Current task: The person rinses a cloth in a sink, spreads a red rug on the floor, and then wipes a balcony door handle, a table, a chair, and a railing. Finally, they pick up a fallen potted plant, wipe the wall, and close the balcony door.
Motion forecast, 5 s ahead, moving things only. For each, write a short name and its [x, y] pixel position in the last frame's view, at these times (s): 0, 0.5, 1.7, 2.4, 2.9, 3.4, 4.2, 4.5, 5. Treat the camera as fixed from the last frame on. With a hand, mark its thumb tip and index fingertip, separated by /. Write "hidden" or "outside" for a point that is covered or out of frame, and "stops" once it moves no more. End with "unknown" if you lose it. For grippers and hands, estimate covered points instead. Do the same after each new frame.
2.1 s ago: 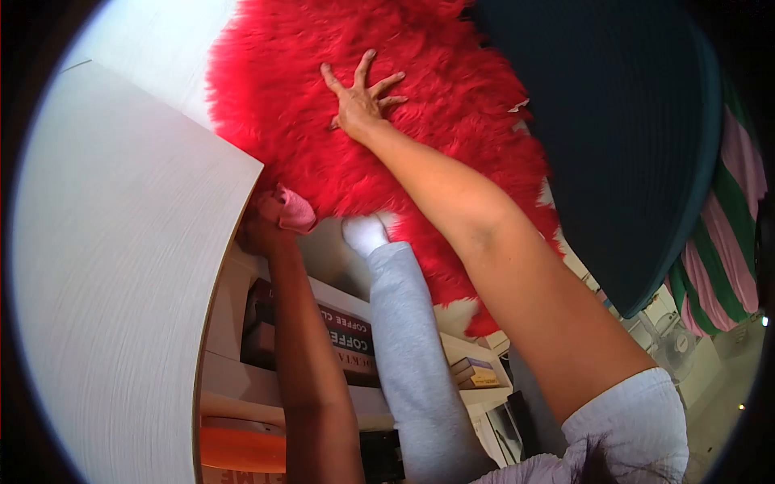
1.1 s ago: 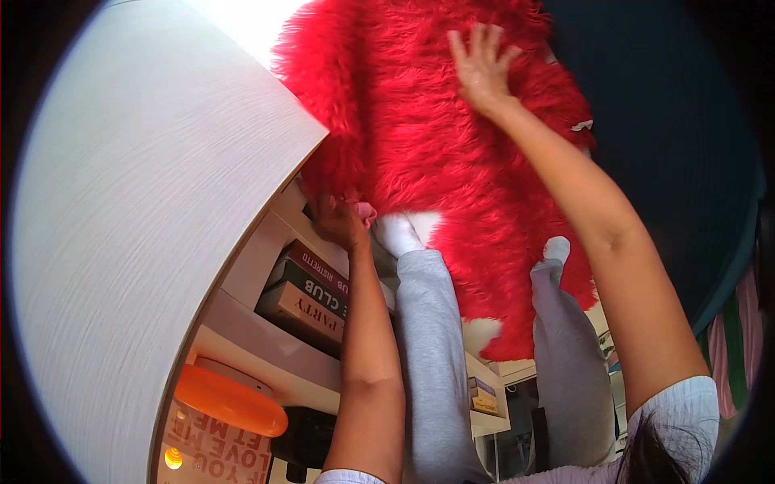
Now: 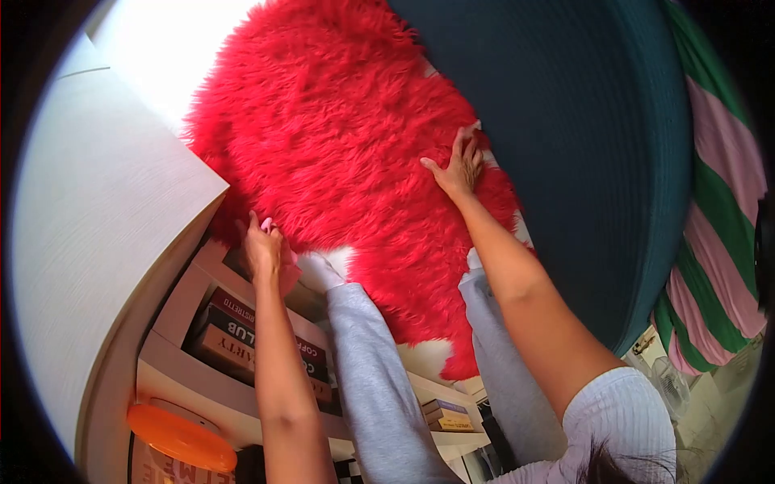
red shaggy rug: [369, 194] [374, 186] [392, 212] [414, 243] [434, 268] [456, 289] [492, 339] [502, 337] [508, 349]
pink cloth: [283, 260] [360, 255] [386, 274] [397, 376] [408, 329] [415, 342] [522, 390] [489, 370] [500, 375]
left hand: [274, 223]/[255, 210] [354, 220]/[337, 200] [388, 247]/[374, 220] [373, 347]/[360, 337] [387, 318]/[373, 333] [402, 334]/[383, 351] [509, 390]/[499, 389] [478, 370]/[463, 373] [489, 380]/[480, 386]
right hand: [430, 147]/[462, 120] [382, 64]/[387, 38] [454, 140]/[478, 119] [474, 182]/[492, 160] [486, 263]/[472, 242] [493, 270]/[492, 249] [550, 345]/[546, 343] [538, 334]/[530, 338] [566, 316]/[558, 315]

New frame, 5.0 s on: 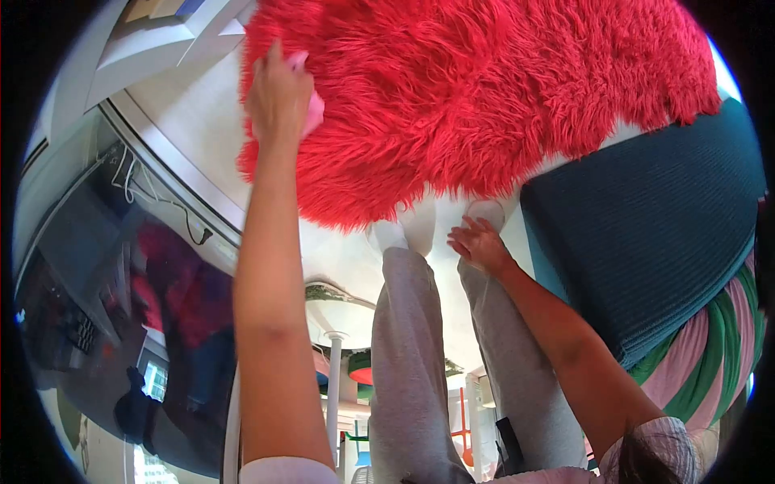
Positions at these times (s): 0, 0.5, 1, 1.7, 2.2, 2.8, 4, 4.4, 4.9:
red shaggy rug: [509, 85] [483, 69] [466, 84] [432, 93] [488, 72] [473, 38] [473, 38] hidden hidden
pink cloth: [309, 104] [372, 225] [404, 260] [412, 258] [401, 282] hidden hidden hidden hidden
left hand: [301, 65]/[279, 43] [348, 205]/[347, 207] [381, 236]/[377, 239] [389, 236]/[383, 242] [388, 253]/[384, 259] unknown
right hand: [454, 249]/[446, 234] [480, 175]/[476, 165] [376, 91]/[356, 70] [312, 3]/outside [311, 142]/[298, 124] unknown

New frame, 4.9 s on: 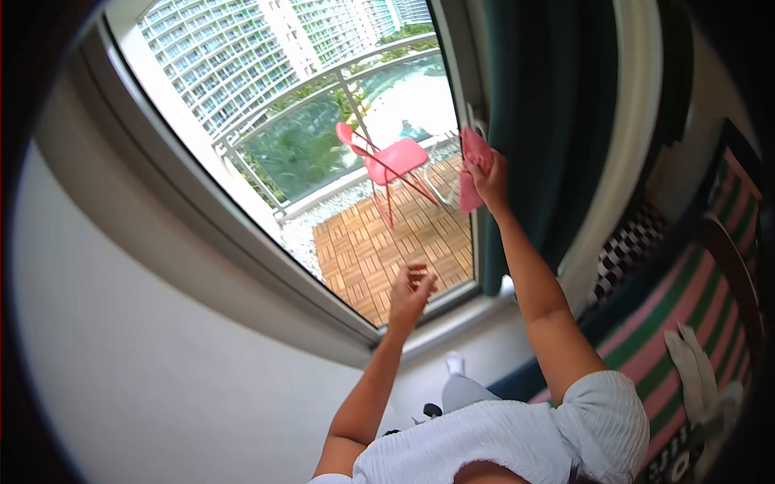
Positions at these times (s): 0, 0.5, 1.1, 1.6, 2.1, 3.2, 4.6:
pink cloth: [473, 167] [453, 144] [426, 119] [376, 105] [372, 100] [420, 96] [375, 159]
glass balcony door: [333, 151] [331, 184] [327, 171] [311, 142] [292, 155] [376, 190] [376, 190]
left hand: [432, 273]/[426, 266] [444, 197]/[440, 194] [440, 180]/[437, 176] [372, 122]/[369, 118] [353, 100]/[352, 102] [434, 120]/[422, 116] [357, 138]/[349, 135]
right hand: [468, 162]/[482, 151] [456, 128]/[467, 128] [425, 104]/[442, 102] [376, 96]/[381, 93] [374, 94]/[370, 96] [418, 97]/[418, 95] [380, 160]/[376, 159]

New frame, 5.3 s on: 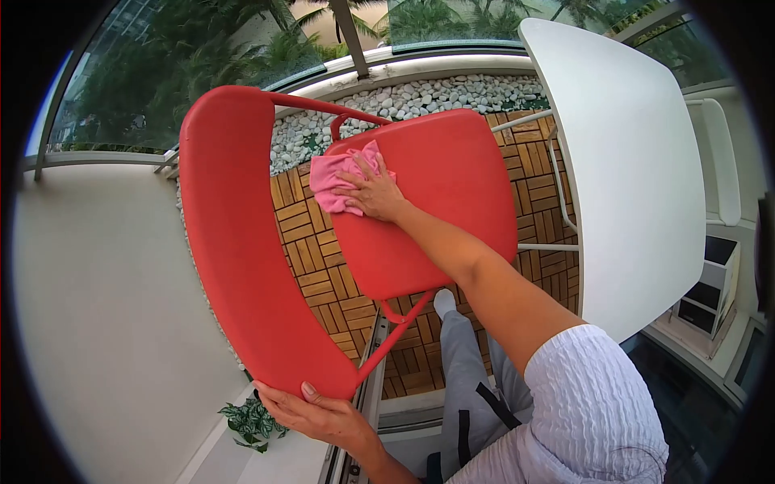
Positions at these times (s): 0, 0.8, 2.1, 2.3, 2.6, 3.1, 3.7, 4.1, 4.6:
pink cloth: [341, 178] [545, 379] [739, 261] [742, 257] [755, 228] [730, 192] [703, 194] stops
broad-leaved green plant in black pot: [669, 172] [669, 172] [669, 172] [669, 172] [669, 172] [669, 172] [684, 177] [689, 203] [693, 201]
left hand: [299, 382]/[259, 378] [433, 382]/[381, 401] unknown
right hand: [352, 203]/[341, 187] [553, 380]/[550, 373] [741, 260]/[739, 258] [743, 256]/[742, 255] [758, 227]/[756, 222] [704, 185]/[703, 183] [690, 191]/[689, 193] [686, 194]/[685, 193] [684, 192]/[682, 194]

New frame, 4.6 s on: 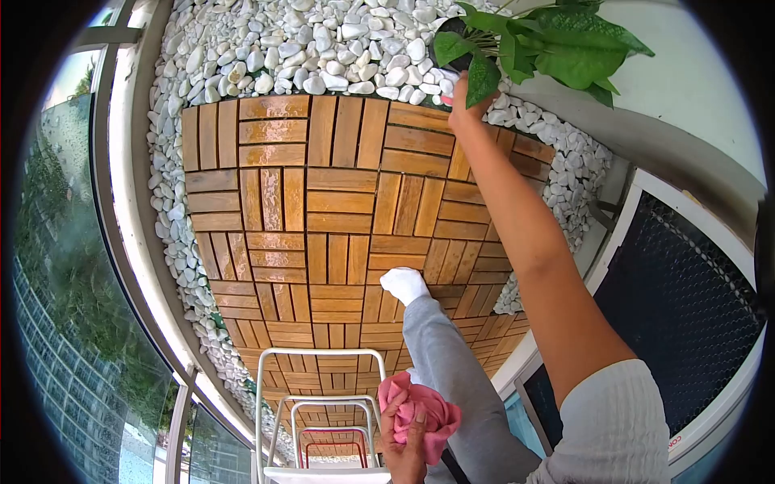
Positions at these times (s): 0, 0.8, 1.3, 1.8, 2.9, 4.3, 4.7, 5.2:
pink cloth: [420, 414] [412, 408] [404, 409] [389, 477] hidden hidden hidden hidden
left hand: [417, 421]/[407, 402] [412, 413]/[399, 396] [404, 414]/[391, 395] [399, 471]/[376, 449] unknown
right hand: [460, 66]/[462, 66] [433, 78]/[431, 68] [375, 73]/[342, 62] [399, 130]/[384, 96] unknown

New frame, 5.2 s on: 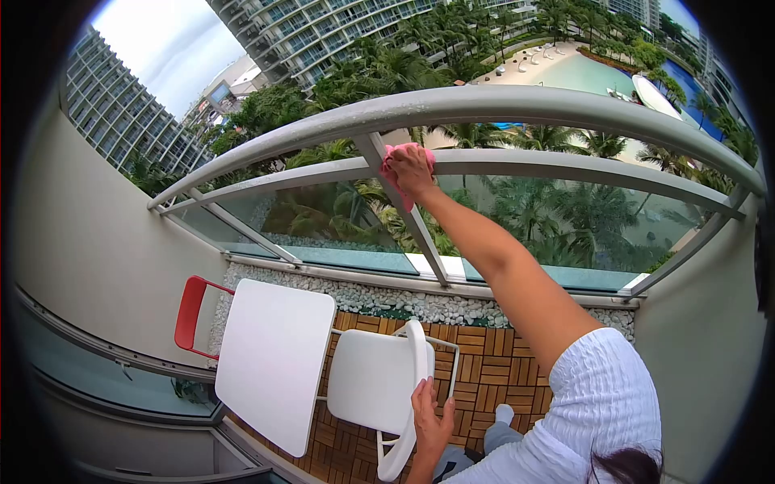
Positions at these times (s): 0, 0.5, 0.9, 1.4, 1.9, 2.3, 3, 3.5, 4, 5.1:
pink cloth: [403, 169] [354, 118] [677, 127] [530, 98] [302, 184] [249, 336] [200, 356] [180, 364] [156, 360] [150, 279]
glass balcony door: [109, 369] [109, 369] [109, 369] [109, 369] [109, 369] [109, 369] [101, 389] [102, 381] [111, 406] hidden
left hand: [451, 398]/[431, 377] [464, 403]/[449, 381] [517, 392]/[513, 367] [467, 426]/[458, 400] [272, 461]/[262, 445] [215, 452]/[209, 444] [124, 372]/[119, 370] [121, 370]/[125, 373] [159, 433]/[164, 432] [158, 364]/[161, 365]
right hand: [396, 164]/[389, 158] [342, 125]/[346, 106] [693, 121]/[693, 115] [508, 102]/[517, 73] [292, 177]/[290, 167] [250, 334]/[245, 325] [198, 350]/[197, 343] [176, 358]/[178, 352] [153, 353]/[155, 350] [148, 275]/[149, 272]

